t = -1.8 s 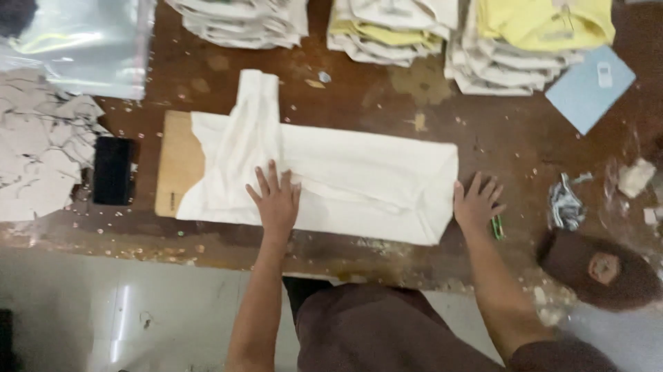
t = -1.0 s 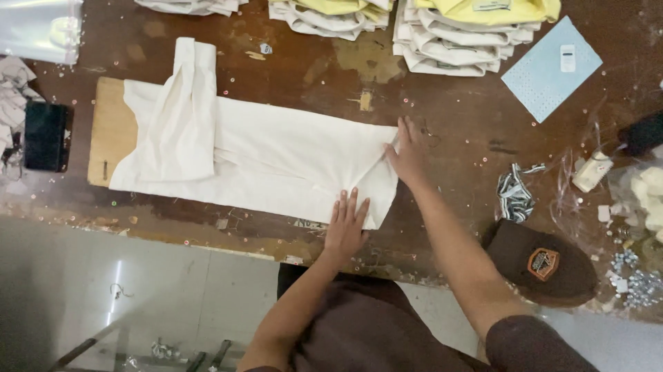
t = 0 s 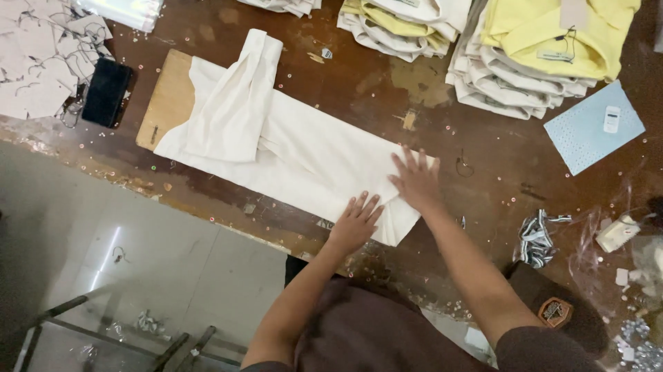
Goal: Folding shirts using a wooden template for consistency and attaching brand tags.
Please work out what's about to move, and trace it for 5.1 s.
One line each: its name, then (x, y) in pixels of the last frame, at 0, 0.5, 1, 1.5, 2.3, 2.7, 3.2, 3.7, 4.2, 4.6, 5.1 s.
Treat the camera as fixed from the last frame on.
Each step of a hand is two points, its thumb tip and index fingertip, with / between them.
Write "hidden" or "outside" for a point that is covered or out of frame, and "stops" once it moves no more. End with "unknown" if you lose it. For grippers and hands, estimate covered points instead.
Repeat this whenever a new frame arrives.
cream collared shirt: (298, 148) (285, 151) (261, 147) (212, 120) (177, 117) (196, 141) (212, 141) (204, 134) (178, 126) (139, 85) (149, 92)
wooden folding board: (168, 100) (168, 100) (168, 100) (168, 100) (148, 82) (256, 172) (283, 179) (359, 176) (382, 152) stops
left hand: (378, 230)/(382, 208) (363, 223)/(365, 213) (334, 232)/(316, 216) (212, 156)/(229, 160) (118, 132)/(123, 140) (188, 211)/(190, 204) (208, 195)/(197, 193) (199, 186)/(200, 189) (154, 165)/(159, 177) (62, 90)/(67, 102) (19, 21)/outside
right hand: (391, 176)/(397, 157) (395, 150)/(393, 152) (371, 188)/(354, 177) (237, 108)/(243, 109) (189, 80)/(206, 66) (242, 115)/(240, 115) (283, 179)/(287, 181) (400, 199)/(402, 198) (184, 132)/(195, 98) (126, 97)/(142, 67) (140, 108)/(155, 79)

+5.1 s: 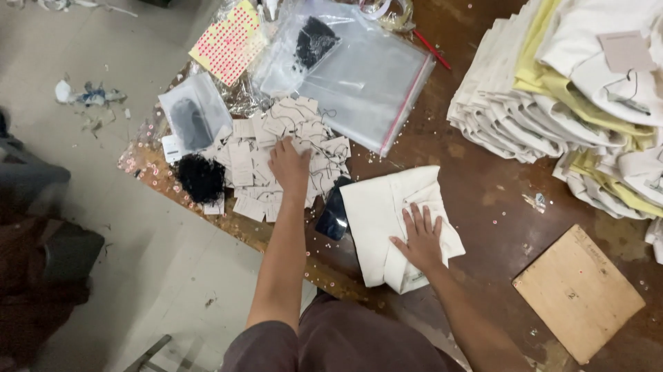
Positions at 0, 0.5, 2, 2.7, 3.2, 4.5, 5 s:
cream collared shirt: (399, 225) (403, 232) (411, 231) (424, 256) (434, 268) stops
beige brand tag with black string: hidden (311, 181) (459, 294) (453, 328) (459, 337) (449, 333) (455, 337)
left hand: (309, 154)/(292, 142) (322, 177)/(325, 171) (428, 286)/(428, 282) (436, 297)/(436, 295) (437, 288)/(429, 272) (458, 318)/(460, 292) (458, 315)/(462, 290)
right hand: (391, 240)/(404, 212) (395, 242)/(405, 213) (438, 284)/(433, 283) (448, 317)/(447, 302) (465, 329)/(456, 322) (455, 307)/(446, 311) (462, 309)/(453, 314)

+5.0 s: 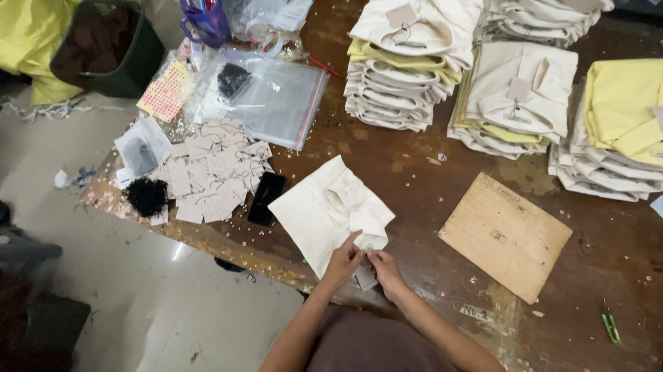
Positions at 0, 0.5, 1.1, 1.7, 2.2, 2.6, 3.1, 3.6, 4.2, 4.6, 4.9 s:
cream collared shirt: (331, 213) (332, 212) (329, 215) (330, 215) (330, 215) (331, 216) (331, 217) (330, 216) (330, 217) (338, 199) (334, 190)
beige brand tag with black string: (366, 277) (366, 275) (364, 278) (365, 278) (365, 277) (365, 277) (365, 276) (365, 275) (365, 278) (363, 213) (396, 7)
left hand: (361, 253)/(361, 232) (362, 254)/(364, 232) (360, 252)/(361, 230) (363, 251)/(362, 233) (362, 251)/(361, 232) (361, 250)/(362, 232) (362, 254)/(365, 234) (363, 252)/(366, 235) (353, 253)/(346, 242) (337, 240)/(337, 224) (318, 228)/(300, 222)
right hand: (369, 251)/(364, 259) (370, 250)/(367, 259) (368, 250)/(364, 256) (368, 252)/(365, 258) (369, 250)/(366, 257) (369, 250)/(365, 258) (370, 251)/(367, 259) (370, 252)/(367, 258) (373, 260)/(378, 261) (368, 227)/(365, 215) (369, 190)/(381, 180)

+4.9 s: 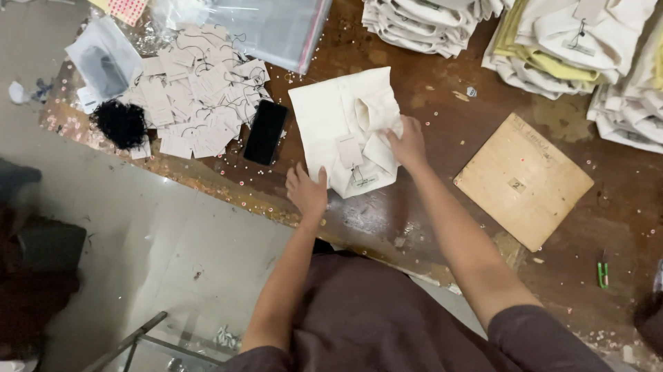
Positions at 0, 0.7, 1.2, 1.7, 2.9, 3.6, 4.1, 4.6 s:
cream collared shirt: (347, 129) outside outside outside stops
cream collared shirt: hidden hidden hidden hidden outside outside outside (226, 297)
left hand: (326, 172)/(306, 164) outside outside outside outside outside outside outside
right hand: (386, 131)/(401, 118) outside outside outside outside outside (45, 324)/(43, 326) (410, 336)/(408, 333)

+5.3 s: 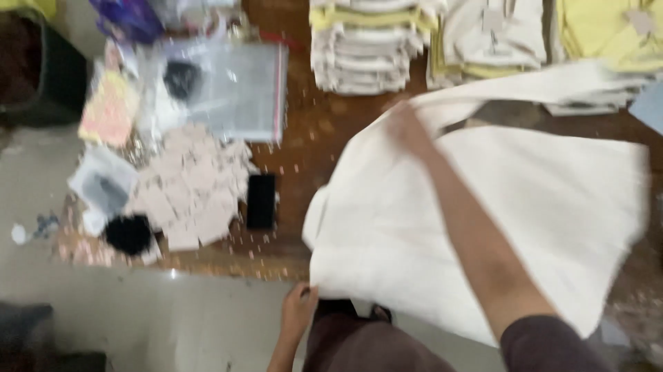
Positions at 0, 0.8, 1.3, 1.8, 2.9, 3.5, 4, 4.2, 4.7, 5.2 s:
wooden folding board: (504, 184) (504, 184) (504, 184) (576, 161) (326, 201) (318, 187) stops
cream collared shirt: (477, 212) (423, 190) (432, 182) (428, 195) (412, 201) (426, 213) (434, 198) (430, 186) (421, 177) (434, 174)
left hand: (316, 285)/(309, 285) (362, 158)/(357, 141) (403, 156)/(403, 138) (447, 174)/(442, 158) (279, 239)/(267, 229) (335, 308)/(329, 297) (325, 219)/(300, 200) (301, 227)/(288, 209) (336, 254)/(333, 255) (339, 224)/(336, 207)
right hand: (395, 123)/(395, 107) (467, 149)/(477, 138) (566, 189)/(568, 193) (611, 178)/(621, 184) (368, 249)/(374, 237) (486, 306)/(464, 288) (507, 244)/(512, 241) (483, 247)/(490, 237) (340, 282)/(340, 257) (487, 198)/(480, 192)

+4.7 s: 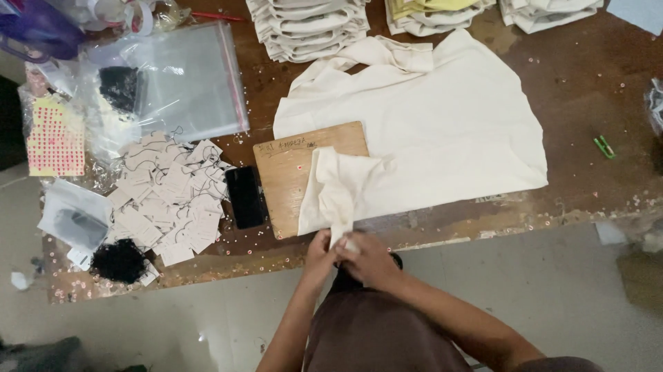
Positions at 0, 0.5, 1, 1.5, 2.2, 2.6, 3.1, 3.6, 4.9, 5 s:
cream collared shirt: (409, 139) (422, 132) (422, 121) (417, 148) (411, 157) (413, 166) (413, 166) (406, 168) (423, 155) (424, 164)
left hand: (340, 237)/(336, 238) (335, 205)/(329, 189) (305, 82)/(288, 83) (325, 167)/(320, 170) (316, 184)/(318, 187) (350, 199)/(361, 199) (331, 198)/(325, 187) (324, 198)/(312, 183) (506, 164)/(508, 148) (510, 172)/(513, 151)
right hand: (350, 263)/(345, 239) (482, 146)/(473, 141) (464, 51)/(457, 39) (505, 162)/(501, 154) (425, 94)/(426, 97) (445, 224)/(448, 215) (333, 145)/(348, 142) (327, 111)/(341, 92) (523, 130)/(515, 111) (522, 126)/(512, 109)

